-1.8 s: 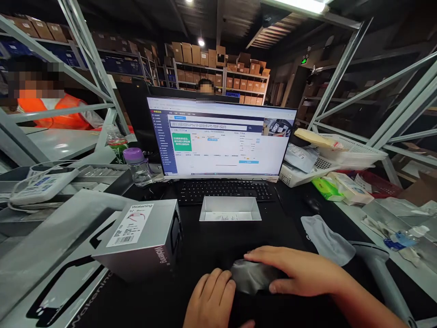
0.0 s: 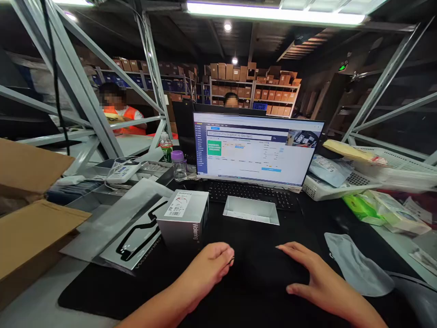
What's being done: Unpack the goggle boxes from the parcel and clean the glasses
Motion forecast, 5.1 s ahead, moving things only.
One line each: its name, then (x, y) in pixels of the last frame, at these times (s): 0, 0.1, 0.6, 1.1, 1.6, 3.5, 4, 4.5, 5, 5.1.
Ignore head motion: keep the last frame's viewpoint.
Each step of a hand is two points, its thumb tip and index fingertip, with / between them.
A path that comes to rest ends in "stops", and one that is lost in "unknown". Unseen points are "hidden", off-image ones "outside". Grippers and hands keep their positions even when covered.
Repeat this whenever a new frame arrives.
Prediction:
black zippered glasses case: (265, 272) (261, 275) (270, 294) (270, 275) (276, 279) (400, 313) (272, 249) (263, 242) (258, 243) (257, 242)
silver goggle box tray: (251, 211) (251, 211) (251, 211) (251, 211) (251, 211) (266, 240) (254, 249) (260, 249) (257, 249) (256, 247)
left hand: (240, 245)/(229, 264) (236, 254)/(225, 275) (278, 265)/(279, 280) (268, 289)/(264, 258) (255, 315)/(257, 242) (243, 249)/(245, 251) (243, 264)/(240, 261) (239, 263)/(241, 260) (234, 258)/(237, 243) (238, 259)/(238, 243)
right hand: (291, 286)/(277, 249) (289, 291)/(273, 252) (264, 299)/(252, 260) (283, 271)/(275, 267) (316, 277)/(303, 274) outside (294, 239)/(300, 225) (289, 229)/(294, 233) (287, 239)/(289, 248) (283, 243)/(287, 258)

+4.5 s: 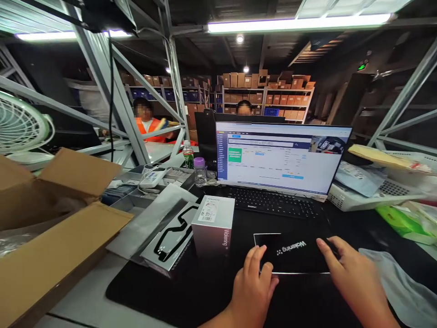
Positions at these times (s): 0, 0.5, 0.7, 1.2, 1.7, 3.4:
black zippered glasses case: (294, 252) (289, 252) (286, 251) (289, 250) (322, 240) hidden
silver goggle box tray: (290, 260) (287, 259) (286, 257) (291, 256) (319, 251) (274, 272)
silver box lid with goggle print: (214, 225) (214, 225) (214, 225) (214, 225) (232, 224) (278, 246)
left hand: (270, 272)/(271, 269) (265, 267)/(267, 251) (267, 267)/(268, 251) (242, 240)/(220, 221) (213, 215)/(195, 206) (257, 252)/(238, 246)
right hand: (323, 240)/(326, 244) (320, 250)/(322, 260) (315, 255)/(320, 271) (324, 280)/(317, 224) (351, 270)/(360, 226) (296, 270)/(312, 230)

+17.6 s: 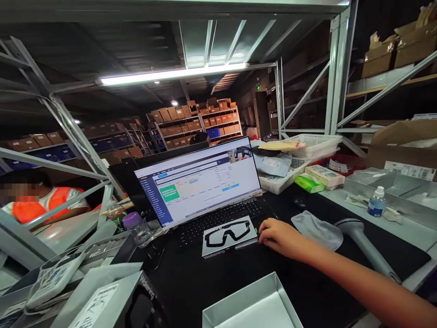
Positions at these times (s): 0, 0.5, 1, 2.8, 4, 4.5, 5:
silver box lid with goggle print: (229, 237) (224, 237) (188, 251) (171, 252) stops
silver goggle box tray: (251, 308) (251, 308) (251, 308) (249, 317) (243, 308) (236, 287) (229, 267)
white product cards: hidden hidden hidden (214, 247) hidden hidden (221, 282)
right hand: (266, 244)/(259, 245) (246, 247)/(235, 216) (213, 256)/(209, 226) (219, 250)/(216, 244) unknown

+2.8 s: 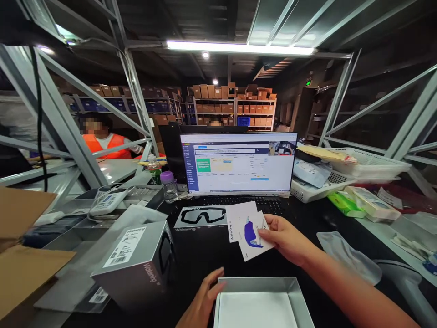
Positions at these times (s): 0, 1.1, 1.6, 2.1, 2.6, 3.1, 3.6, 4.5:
silver goggle box tray: (261, 305) (251, 294) (251, 273) (250, 253) (264, 220) (277, 220) stops
white product cards: (249, 231) hidden hidden (239, 263) hidden hidden hidden hidden
black zippered glasses case: hidden hidden hidden (297, 203) (301, 206) (259, 235) (235, 249) (235, 233)
left hand: outside/(221, 278) (231, 326)/(231, 285) unknown

